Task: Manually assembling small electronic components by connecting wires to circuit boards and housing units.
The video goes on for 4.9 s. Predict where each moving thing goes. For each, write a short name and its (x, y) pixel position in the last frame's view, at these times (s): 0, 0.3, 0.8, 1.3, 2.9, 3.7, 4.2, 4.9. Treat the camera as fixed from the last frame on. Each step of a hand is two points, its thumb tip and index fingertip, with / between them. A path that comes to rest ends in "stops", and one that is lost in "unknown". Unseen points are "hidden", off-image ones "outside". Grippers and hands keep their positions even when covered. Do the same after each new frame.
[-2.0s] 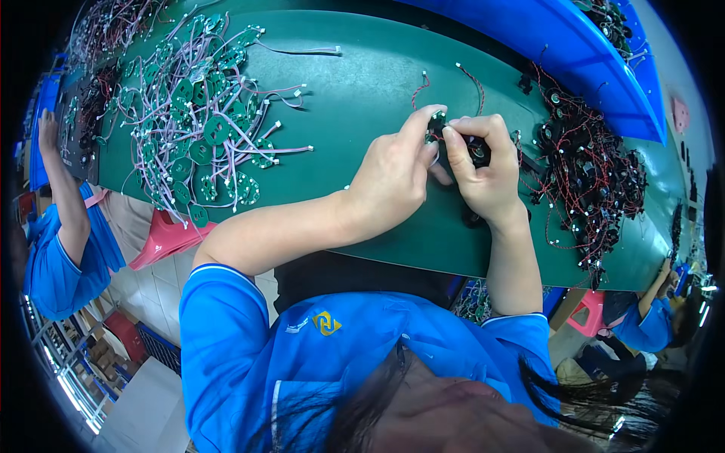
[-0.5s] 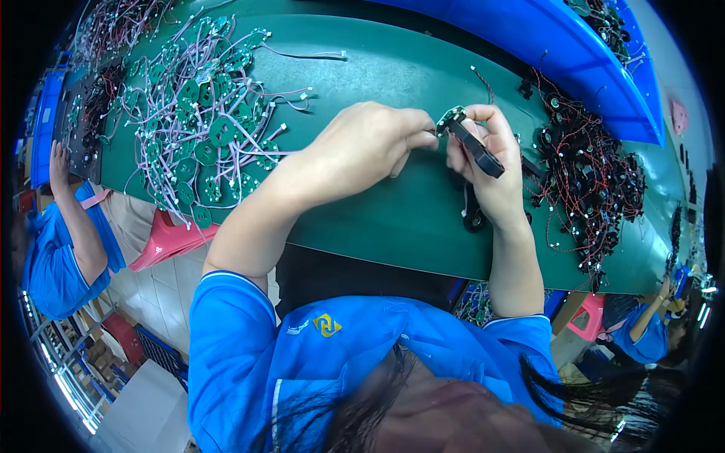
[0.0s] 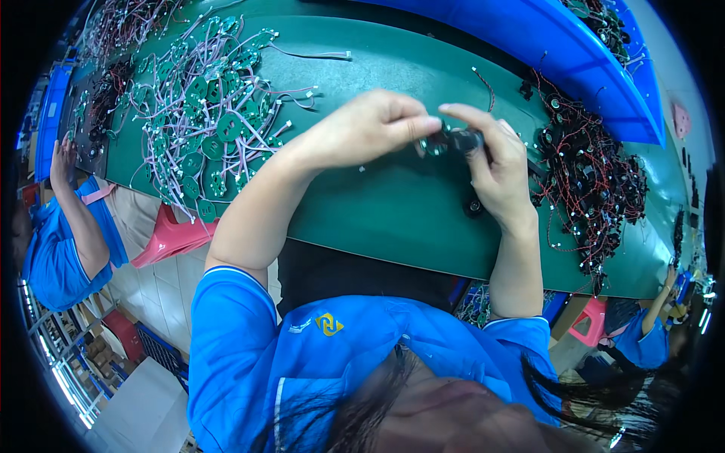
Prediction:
round green circuit board with ribbon wire: (432, 145) (408, 80) (441, 119) (451, 139) hidden hidden hidden hidden
black speaker housing with red wire: (463, 140) (420, 48) (450, 90) (463, 103) hidden hidden hidden hidden
left hand: (433, 137)/(418, 152) (395, 63)/(398, 86) (431, 105)/(427, 127) (443, 121)/(438, 146) outside (222, 26)/(215, 32) (245, 31)/(230, 33) outside
right hand: (457, 135)/(451, 130) (473, 135)/(469, 128) (493, 121)/(490, 113) (467, 125)/(470, 121) (415, 179)/(417, 175) (419, 195)/(424, 192) (449, 198)/(449, 194) (437, 192)/(442, 187)

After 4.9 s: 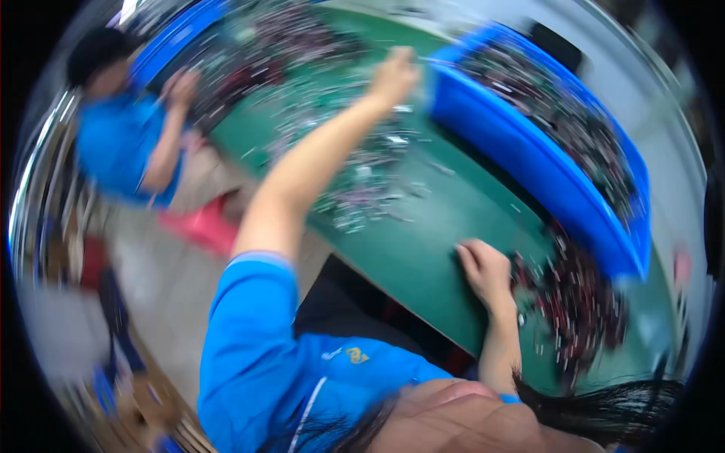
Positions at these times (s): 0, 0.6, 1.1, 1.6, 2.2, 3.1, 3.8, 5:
round green circuit board with ribbon wire: hidden hidden hidden hidden (508, 234) (507, 244) (504, 203) hidden
left hand: (417, 68)/(411, 57) (489, 182)/(494, 174) (445, 196)/(472, 169) (110, 188)/(98, 168) (98, 206)/(90, 206) (468, 268)/(470, 226) (498, 206)/(499, 214) (526, 218)/(517, 231)
right hand: (462, 252)/(465, 252) (506, 179)/(502, 183) (476, 212)/(477, 200) (519, 233)/(519, 227) (517, 247)/(517, 242) (511, 251)/(509, 237) (527, 258)/(537, 250) (528, 213)/(529, 202)

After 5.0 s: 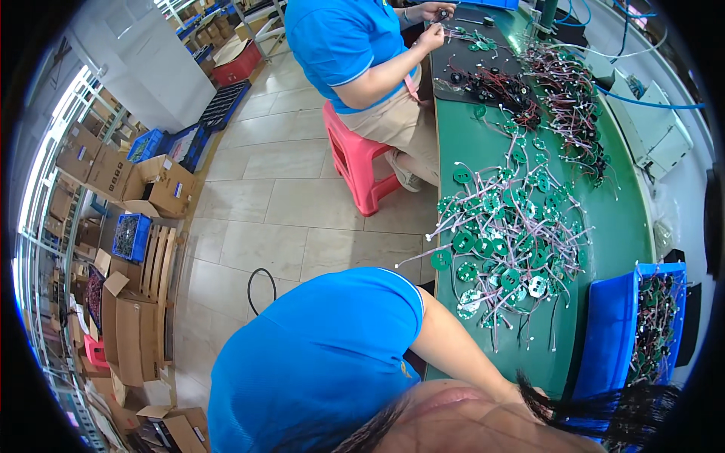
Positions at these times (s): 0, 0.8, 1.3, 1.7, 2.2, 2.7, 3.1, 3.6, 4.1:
round green circuit board with ribbon wire: hidden hidden hidden (572, 366) (587, 331) (586, 339) (583, 340) (567, 353) hidden
black speaker housing with red wire: hidden hidden hidden hidden (572, 357) (574, 373) (548, 409) (543, 431) (540, 421)
left hand: (547, 423)/(533, 422) (535, 421)/(530, 420) (530, 427)/(524, 431) (564, 362)/(563, 364) (588, 318)/(585, 334) (589, 324)/(585, 334) (584, 334)/(581, 334) (562, 352)/(569, 346) unknown
right hand: (550, 421)/(559, 415) (532, 435)/(524, 433) (530, 442)/(526, 436) (538, 441)/(544, 440) (569, 408)/(575, 397) (578, 384)/(579, 369) (556, 404)/(555, 404) (549, 430)/(550, 433) (542, 410)/(547, 419)

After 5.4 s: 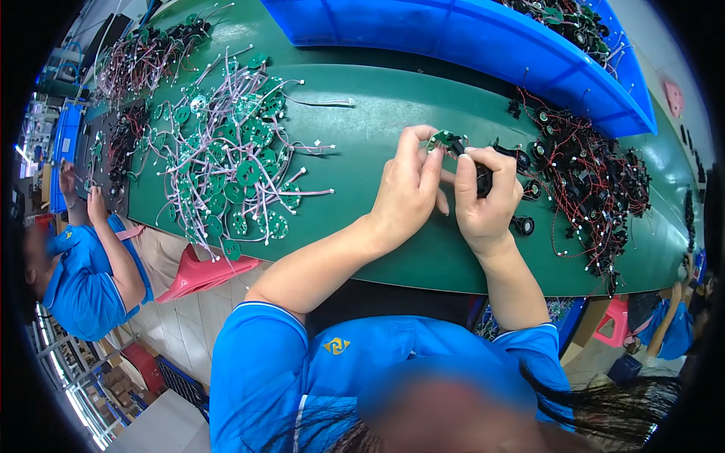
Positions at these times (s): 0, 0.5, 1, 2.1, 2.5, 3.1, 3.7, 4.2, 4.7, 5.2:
round green circuit board with ribbon wire: (443, 140) (445, 142) (448, 149) (444, 149) hidden hidden hidden (417, 123) hidden hidden
black speaker housing with red wire: (476, 172) (480, 163) (482, 165) (469, 131) (501, 166) (493, 193) (482, 222) (423, 103) (496, 162) hidden
left hand: (439, 159)/(441, 141) (444, 162)/(452, 132) (445, 170)/(455, 136) (442, 162)/(430, 160) (452, 185)/(448, 185) (505, 225)/(492, 218) (458, 198)/(445, 212) (403, 119)/(415, 141) (468, 151)/(465, 173) (518, 143)/(519, 151)
right hand: (457, 160)/(472, 151) (473, 151)/(474, 150) (475, 149)/(477, 148) (455, 146)/(444, 129) (495, 171)/(483, 152) (530, 193)/(522, 175) (475, 193)/(458, 179) (479, 154)/(479, 147) (516, 159)/(514, 153) (460, 129)/(461, 125)

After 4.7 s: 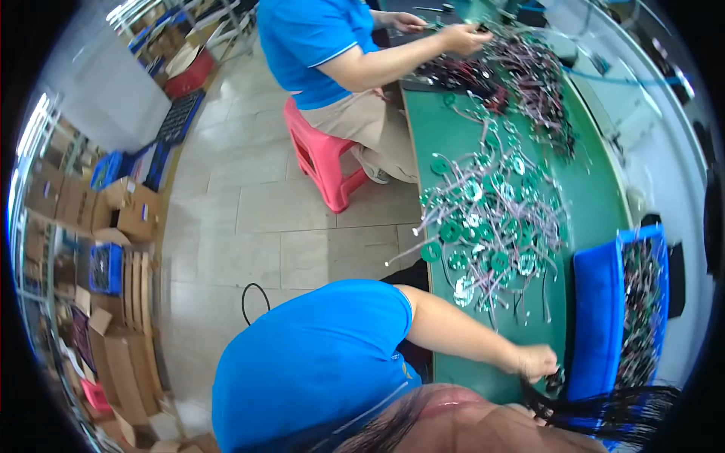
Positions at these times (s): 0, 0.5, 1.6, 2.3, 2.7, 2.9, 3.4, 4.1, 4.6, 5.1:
round green circuit board with ribbon wire: hidden hidden hidden hidden (544, 367) (553, 353) (555, 356) (563, 348) (562, 349) (565, 309)
black speaker housing with red wire: (555, 382) hidden hidden hidden (556, 363) (565, 351) (567, 348) (578, 324) (573, 327) (568, 287)
left hand: (554, 366)/(544, 370) (554, 388)/(547, 392) (535, 383)/(536, 386) (542, 383)/(538, 386) (551, 356)/(546, 357) (558, 345)/(553, 347) (561, 344)/(556, 347) (566, 336)/(565, 338) (561, 342)/(559, 346) (565, 302)/(569, 303)
right hand: (543, 393)/(543, 390) (552, 355)/(551, 355) (552, 407)/(547, 405) (543, 409)/(540, 406) (547, 381)/(548, 380) (556, 368)/(558, 368) (560, 364)/(562, 364) (564, 356)/(566, 353) (560, 354)/(560, 353) (520, 350)/(524, 348)

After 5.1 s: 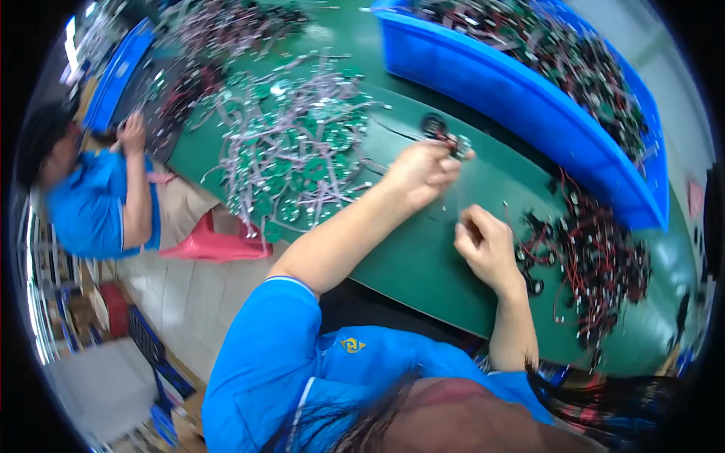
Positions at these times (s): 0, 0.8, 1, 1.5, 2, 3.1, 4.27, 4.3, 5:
round green circuit board with ribbon wire: hidden hidden hidden hidden hidden (496, 154) (502, 177) (498, 175) (512, 162)
black speaker housing with red wire: hidden hidden hidden hidden hidden (540, 223) (524, 182) (524, 181) (539, 152)
left hand: (453, 143)/(458, 139) (476, 131)/(474, 97) (329, 117)/(330, 98) (266, 59)/(258, 67) (262, 55)/(257, 56) (493, 160)/(494, 158) (492, 193)/(498, 192) (489, 191)/(495, 190) (503, 173)/(512, 169)
right hand: (466, 230)/(468, 225) (467, 250)/(469, 240) (465, 246)/(466, 235) (466, 243)/(466, 235) (464, 247)/(462, 240) (549, 218)/(554, 213) (516, 167)/(514, 170) (517, 164)/(514, 166) (536, 160)/(533, 165)

